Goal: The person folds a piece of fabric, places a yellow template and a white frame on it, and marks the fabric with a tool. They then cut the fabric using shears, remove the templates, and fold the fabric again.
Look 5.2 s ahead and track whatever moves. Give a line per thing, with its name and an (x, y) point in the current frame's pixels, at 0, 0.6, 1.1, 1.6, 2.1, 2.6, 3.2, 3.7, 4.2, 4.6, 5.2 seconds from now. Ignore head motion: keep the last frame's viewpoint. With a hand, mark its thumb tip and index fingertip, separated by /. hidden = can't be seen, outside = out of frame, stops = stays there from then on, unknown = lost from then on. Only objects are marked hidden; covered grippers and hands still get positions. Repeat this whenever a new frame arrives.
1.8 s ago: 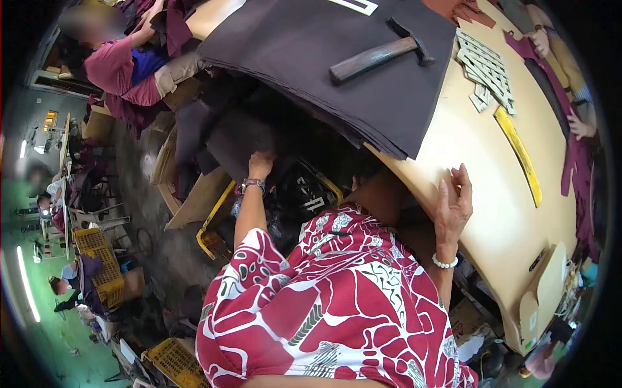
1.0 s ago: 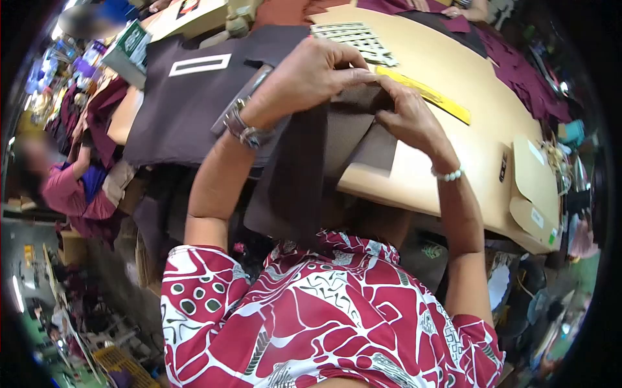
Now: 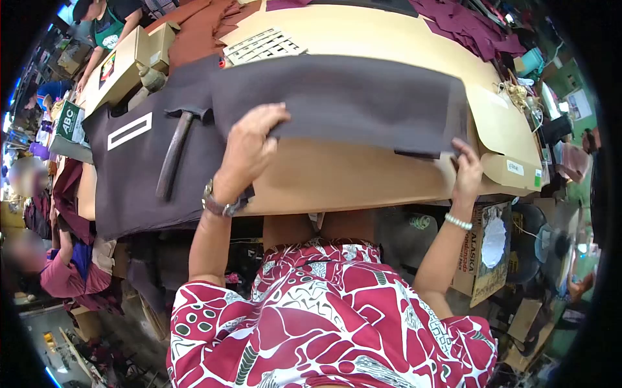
dark brown fabric panel: (342, 102) (320, 163) (306, 155) (326, 131) (341, 131) (340, 134) (341, 134) (341, 135) (340, 136) (334, 120) (318, 158)
left hand: (261, 136)/(283, 117) (244, 128)/(266, 120) (264, 167)/(261, 149) (285, 148)/(283, 130) (299, 139)/(299, 118) (299, 134)/(299, 116) (301, 139)/(300, 121) (299, 139)/(299, 121) (298, 141)/(297, 120) (393, 139)/(390, 112) (374, 211)/(370, 175)
right hand: (459, 155)/(455, 140) (300, 122)/(289, 90) (337, 109)/(348, 101) (361, 87)/(373, 68) (379, 108)/(407, 93) (384, 110)/(409, 94) (390, 138)/(416, 115) (392, 137)/(415, 116) (390, 138)/(415, 117) (392, 141)/(415, 115) (388, 180)/(385, 152)

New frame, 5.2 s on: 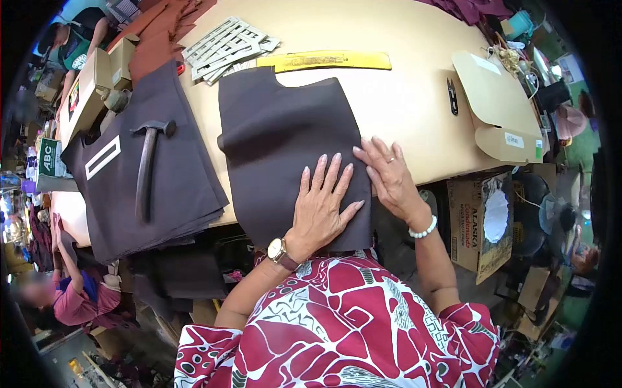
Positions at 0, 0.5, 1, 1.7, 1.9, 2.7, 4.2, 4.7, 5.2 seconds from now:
dark brown fabric panel: (290, 155) (305, 177) (312, 163) (303, 182) (305, 182) (304, 183) (289, 169) (311, 179) (318, 159)
black thread snips: (452, 96) (452, 96) (451, 88) (364, 115) (360, 118) (359, 120) (427, 108) stops
left hand: (358, 204)/(350, 165) (345, 114)/(341, 104) (338, 98)/(330, 88) (341, 113)/(342, 116) (341, 113)/(344, 115) (342, 114)/(345, 116) (252, 152)/(249, 145) (285, 160)/(260, 134) (207, 164)/(203, 128)
right hand: (370, 169)/(363, 139) (355, 101)/(355, 71) (451, 95)/(455, 93) (370, 119)/(365, 104) (367, 120)/(367, 100) (365, 120)/(369, 100) (289, 153)/(291, 134) (296, 146)/(296, 133) (409, 127)/(413, 128)

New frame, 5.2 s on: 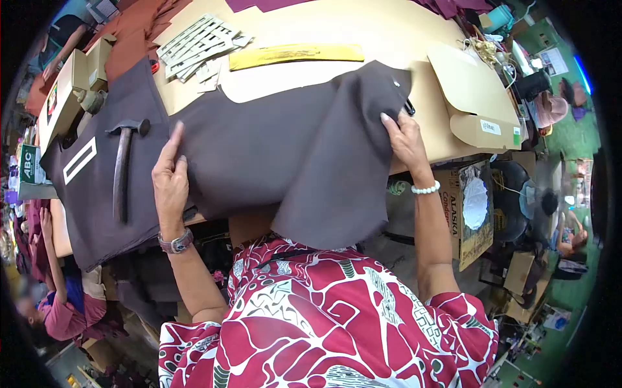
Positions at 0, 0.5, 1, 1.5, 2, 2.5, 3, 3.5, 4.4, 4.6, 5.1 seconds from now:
dark brown fabric panel: (292, 150) (303, 157) (305, 150) (308, 165) stops
yellow strip template: (296, 53) (296, 53) (296, 53) (290, 50) (304, 114) (313, 129) (313, 129) (313, 129) (304, 127) stops
black thread snips: (406, 103) (406, 103) (406, 103) (406, 103) (406, 103) (414, 82) (441, 71) (387, 79) stops
left hand: (181, 161)/(177, 124) (200, 164)/(192, 136) (257, 158)/(230, 132) unknown
right hand: (383, 117)/(387, 117) (420, 108)/(426, 96) (381, 117)/(393, 99) (297, 53)/(291, 30) (327, 119)/(325, 75) (419, 84)/(416, 76) (443, 85)/(446, 73) (399, 92)/(402, 81) (377, 132)/(378, 122) stops

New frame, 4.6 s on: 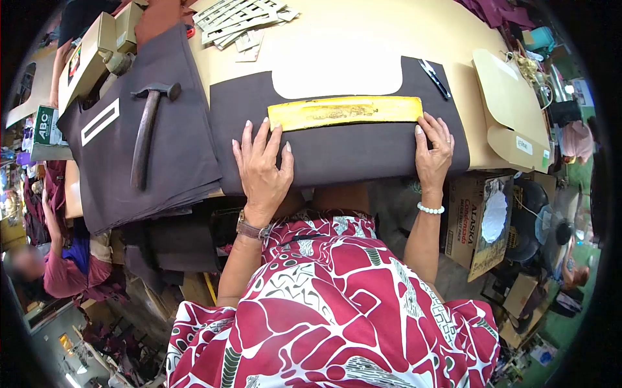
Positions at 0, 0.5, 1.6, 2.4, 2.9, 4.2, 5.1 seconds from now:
white rectangular frame: hidden hidden hidden hidden hidden (359, 112) (354, 137)
left hand: (285, 148)/(278, 127) (283, 148)/(277, 126) (285, 149)/(277, 129) (285, 148)/(280, 128) (284, 143)/(281, 127) (284, 115)/(287, 113) (303, 137)/(291, 116)
right hand: (418, 128)/(420, 118) (419, 129)/(420, 118) (415, 130)/(419, 117) (413, 130)/(419, 117) (411, 109)/(420, 111) (398, 101)/(398, 83) (403, 127)/(413, 111)

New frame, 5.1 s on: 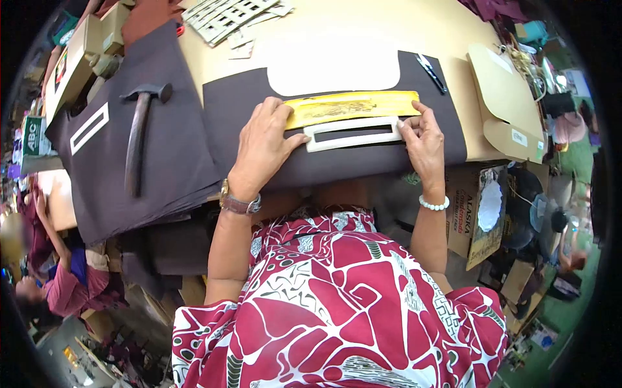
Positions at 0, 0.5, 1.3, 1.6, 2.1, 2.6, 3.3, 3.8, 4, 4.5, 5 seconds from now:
dark brown fabric panel: (340, 160) (340, 160) (340, 160) (340, 160) (340, 160) (340, 160) (345, 133) (289, 144) (272, 141) (157, 178) (104, 167)
yellow strip template: (350, 106) (353, 107) (349, 105) (349, 105) (323, 68) (321, 52) (324, 45) (366, 40) (388, 33) (394, 39) (394, 39)
black thread snips: (432, 74) (432, 74) (432, 74) (432, 74) (432, 74) (436, 66) (343, 50) (382, 44) (419, 48) stops
white rectangular frame: (353, 134) (352, 134) (349, 134) (353, 133) (351, 133) (351, 133) (351, 133) (290, 120) (250, 112) (180, 123) (80, 129)
left hand: (302, 136)/(290, 114) (304, 137)/(291, 115) (300, 165)/(316, 141) (305, 174)/(310, 148) (259, 142)/(235, 117) (257, 140)/(230, 117) (248, 137)/(218, 118) (150, 133)/(143, 123) (151, 137)/(139, 128) (72, 188)/(72, 171) (56, 139)/(41, 142)
right hand: (402, 122)/(412, 106) (402, 127)/(409, 113) (338, 155)/(356, 121) (386, 142)/(415, 117) (340, 75)/(338, 62) (436, 72)/(442, 60) (341, 55)/(345, 42) (381, 50)/(384, 36) (415, 63)/(428, 62) (320, 32)/(328, 30) (165, 43)/(161, 31)

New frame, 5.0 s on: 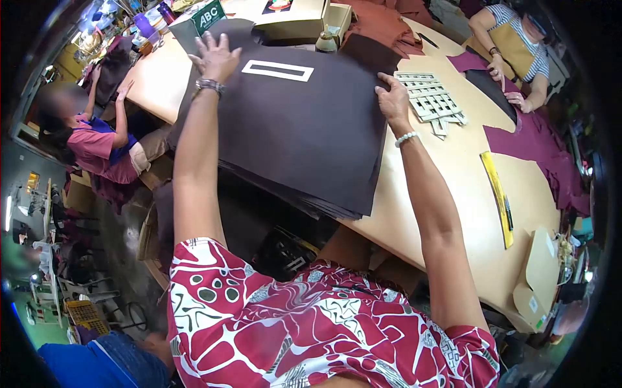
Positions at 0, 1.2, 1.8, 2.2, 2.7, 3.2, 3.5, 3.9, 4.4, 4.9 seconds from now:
dark brown fabric panel: (292, 121) (308, 125) (294, 134) stops
dark brown fabric panel: hidden hidden hidden hidden (225, 224) (221, 221) (232, 217) (361, 253) (427, 225) (515, 144)
white rectangular frame: (278, 71) (282, 77) (283, 77) (291, 85) stops
hammer: hidden (401, 122) (336, 117) (335, 128) stops
left hand: (237, 49)/(222, 35) (313, 83)/(287, 64) (315, 84)/(288, 62) (190, 147)/(171, 145) (261, 235)/(255, 230) (256, 235)/(253, 236) (264, 220)/(265, 217) (399, 220)/(396, 216) (457, 204)/(457, 182) (469, 60)/(484, 58)
right hand: (377, 87)/(379, 75) (401, 129)/(419, 105) (366, 96)/(384, 69) (396, 163)/(419, 142) (398, 230)/(405, 214) (398, 230)/(404, 214) (400, 228)/(408, 212) (394, 228)/(408, 188) (466, 224)/(462, 217) (575, 174)/(578, 165)

